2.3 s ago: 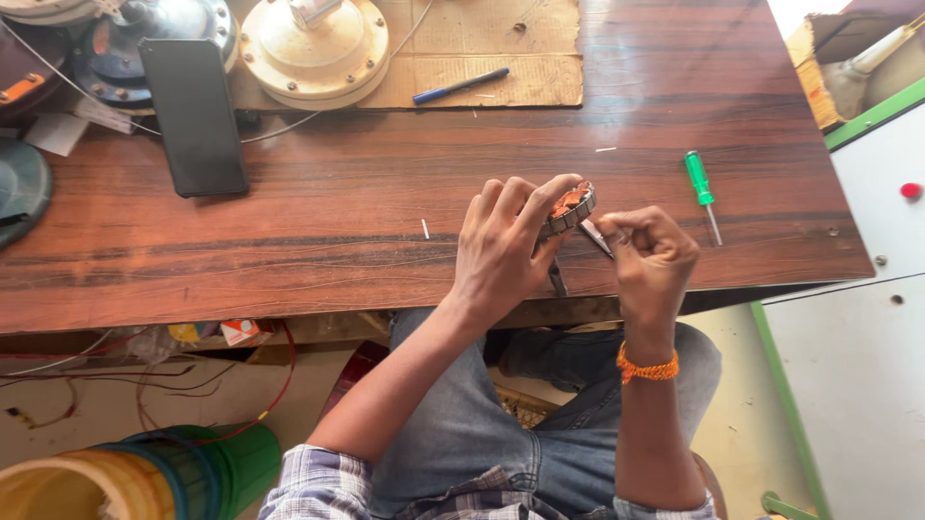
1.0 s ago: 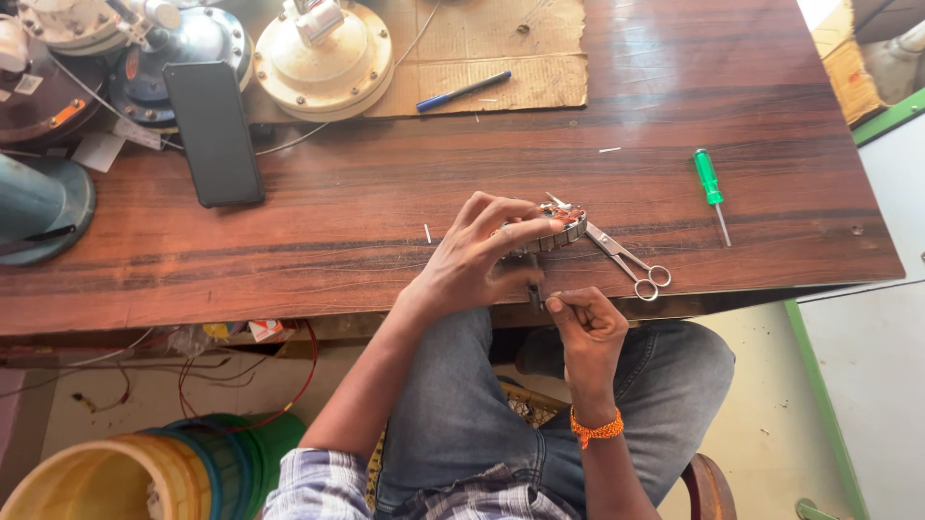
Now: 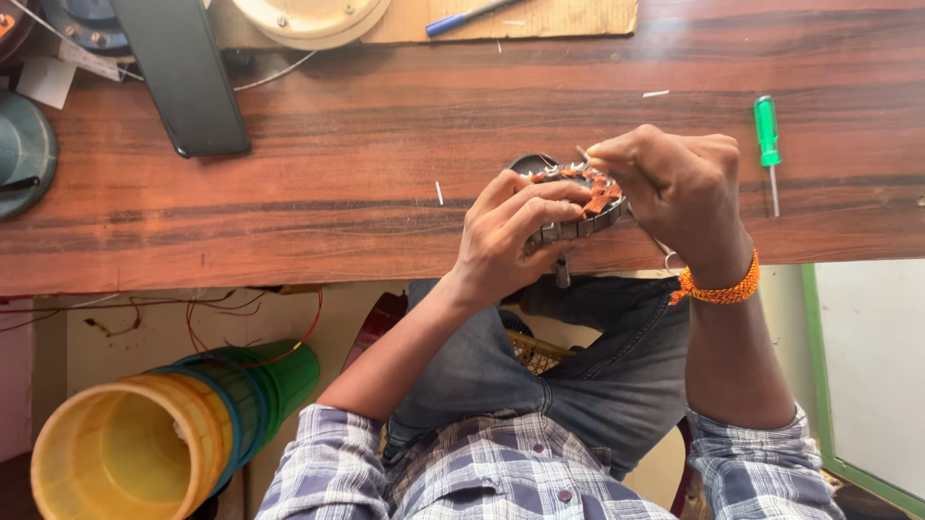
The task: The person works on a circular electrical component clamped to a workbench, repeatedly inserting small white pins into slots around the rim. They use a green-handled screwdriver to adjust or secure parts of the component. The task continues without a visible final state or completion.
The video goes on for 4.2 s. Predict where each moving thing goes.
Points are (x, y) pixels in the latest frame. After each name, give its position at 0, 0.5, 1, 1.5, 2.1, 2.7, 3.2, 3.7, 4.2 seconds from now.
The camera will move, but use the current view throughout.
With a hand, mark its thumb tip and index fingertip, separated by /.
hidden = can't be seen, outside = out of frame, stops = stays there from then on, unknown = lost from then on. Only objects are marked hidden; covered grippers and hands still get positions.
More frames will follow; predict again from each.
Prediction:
left hand: (584, 244)/(575, 208) (548, 212)/(539, 117) (578, 240)/(582, 196) (581, 230)/(573, 204) (564, 220)/(555, 107) (575, 261)/(543, 160) (571, 261)/(562, 195) (573, 248)/(581, 210) (575, 251)/(572, 215)
right hand: (592, 153)/(602, 149) (570, 236)/(582, 231) (606, 220)/(615, 228) (604, 193)/(605, 192) (573, 216)/(580, 211) (583, 205)/(591, 205) (577, 246)/(588, 248) (570, 253)/(578, 249) (577, 248)/(588, 251)

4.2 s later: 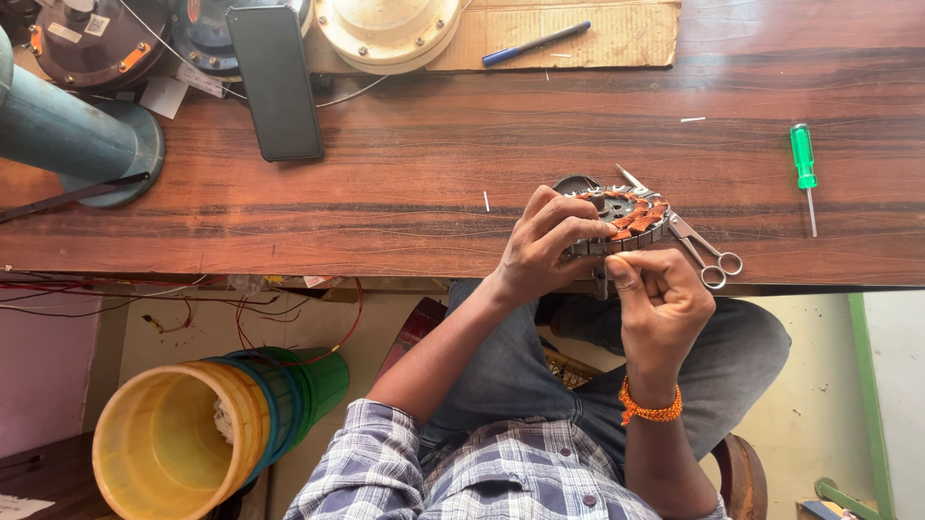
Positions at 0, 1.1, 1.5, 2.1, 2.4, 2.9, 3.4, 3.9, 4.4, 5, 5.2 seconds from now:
round metal stator with copper windings: (611, 221) (604, 175) (601, 176) (595, 174) (605, 173) (603, 173) (610, 176) (596, 181) stops
left hand: (611, 262)/(609, 226) (607, 201)/(617, 156) (610, 198)/(610, 167) (607, 165)/(601, 53) (580, 162)/(609, 90) (584, 171)/(600, 133) (611, 202)/(608, 170) (620, 206)/(603, 154) (601, 173)/(598, 59) (613, 171)/(622, 39) (617, 167)/(627, 33)
right hand: (614, 258)/(624, 261) (653, 211)/(663, 214) (666, 156)/(663, 156) (614, 138)/(620, 135) (596, 203)/(606, 203) (577, 218)/(581, 225) (657, 205)/(660, 200) (626, 137)/(622, 133) (600, 180)/(603, 168) (611, 149)/(617, 141) (618, 128)/(621, 127)

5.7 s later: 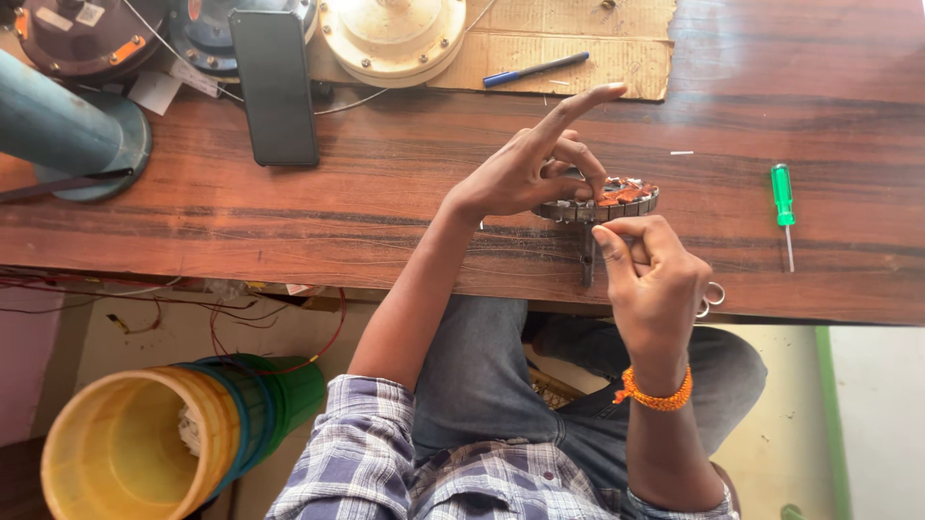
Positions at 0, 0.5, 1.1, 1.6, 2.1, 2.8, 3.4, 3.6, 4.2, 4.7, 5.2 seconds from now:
round metal stator with copper windings: (597, 199) (608, 204) (593, 205) (591, 209) (597, 206) (600, 210) (592, 212) (598, 207) (614, 210) (603, 209) (598, 215)
left hand: (591, 195)/(610, 81) (611, 235)/(624, 185) (586, 230)/(592, 199) (602, 189)/(578, 80) (582, 204)/(609, 123) (607, 235)/(607, 206) (604, 201)/(587, 83) (581, 204)/(596, 112) (624, 237)/(628, 196) (613, 232)/(609, 203) (615, 198)/(587, 96)
right hand: (602, 230)/(613, 231) (630, 246)/(629, 243) (638, 180)/(643, 176) (602, 150)/(607, 143) (582, 243)/(592, 245) (641, 191)/(647, 190) (606, 168)/(615, 166) (602, 220)/(613, 217) (646, 235)/(653, 241) (638, 178)/(639, 175) (611, 166)/(618, 160)

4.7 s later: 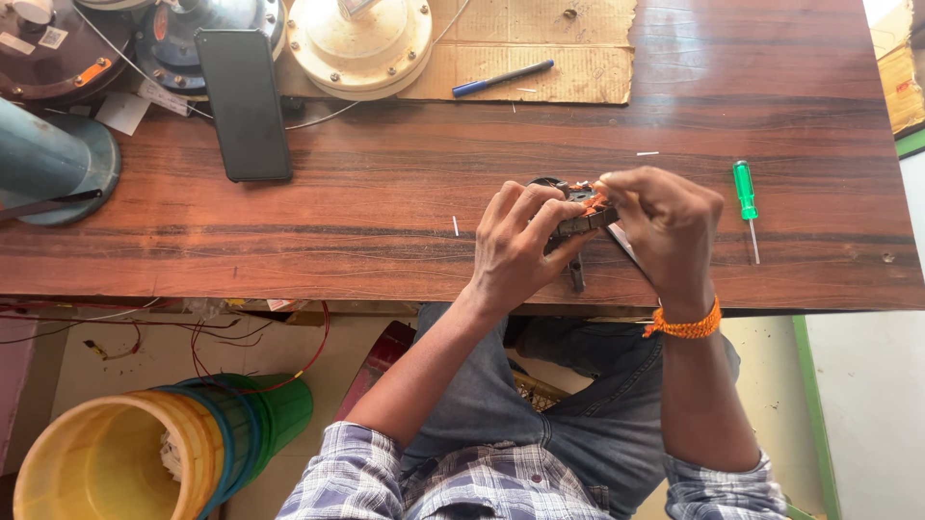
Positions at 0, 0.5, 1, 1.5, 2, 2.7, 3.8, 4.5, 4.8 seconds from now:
round metal stator with copper windings: (574, 211) (569, 216) (576, 210) (593, 208) (567, 206) stops
left hand: (585, 233)/(578, 204) (584, 199)/(552, 102) (570, 214)/(585, 128) (598, 242)/(601, 195) (562, 242)/(564, 190) (589, 230)/(571, 198) (572, 235)/(589, 171) (588, 234)/(583, 198) (587, 190)/(560, 95)
right hand: (606, 180)/(606, 177) (579, 168)/(585, 163) (583, 242)/(589, 246) (663, 228)/(672, 238) (660, 205)/(676, 209) (603, 139)/(608, 140) (576, 256)/(573, 255) (605, 169)/(607, 164) (591, 158)/(595, 150)

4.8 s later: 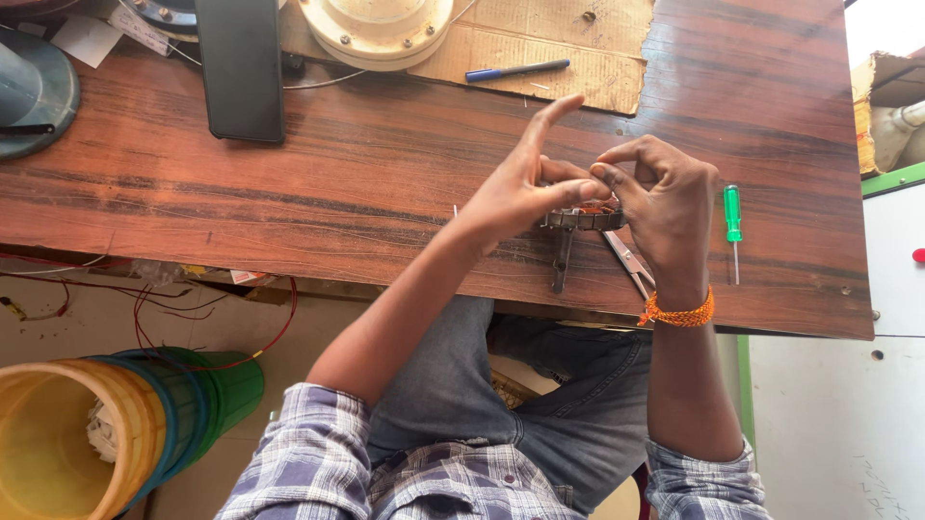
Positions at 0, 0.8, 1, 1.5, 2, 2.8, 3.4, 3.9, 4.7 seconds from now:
left hand: (598, 195)/(576, 96) (595, 248)/(613, 199) (595, 240)/(596, 207) (595, 244)/(593, 196) (598, 206)/(588, 91) (589, 244)/(624, 165) (603, 242)/(592, 209) (602, 243)/(584, 217) (602, 237)/(596, 212)
right hand: (600, 164)/(605, 156) (596, 243)/(601, 256) (637, 226)/(647, 233) (611, 184)/(616, 179) (583, 169)/(588, 169) (583, 253)/(591, 269) (648, 211)/(659, 221) (643, 225)/(644, 225) (665, 218)/(675, 226)

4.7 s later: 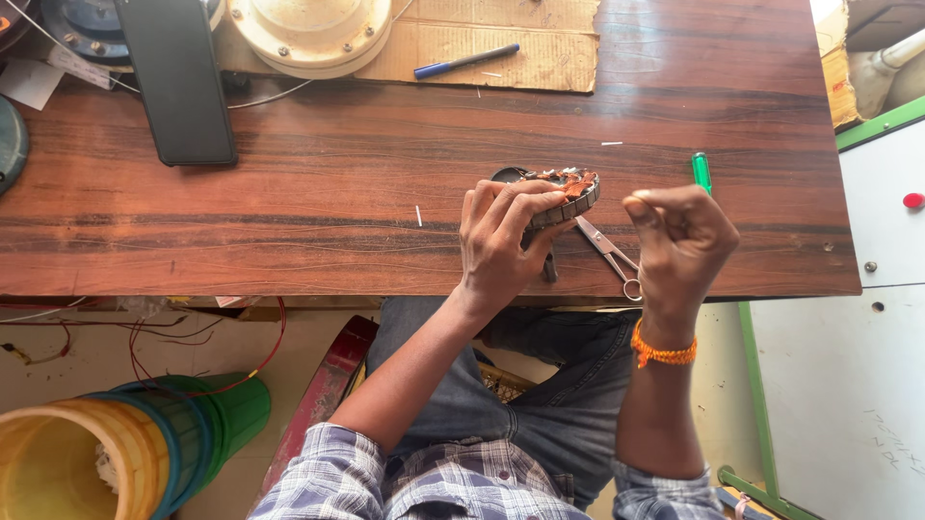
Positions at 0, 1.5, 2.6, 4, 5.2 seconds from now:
left hand: (569, 221)/(558, 196) (553, 201)/(541, 94) (548, 225)/(547, 192) (547, 234)/(558, 159) (555, 195)/(534, 77)
right hand: (630, 194)/(641, 201) (557, 178)/(563, 174) (597, 202)/(604, 202) (547, 244)/(550, 251) (551, 155)/(558, 151)

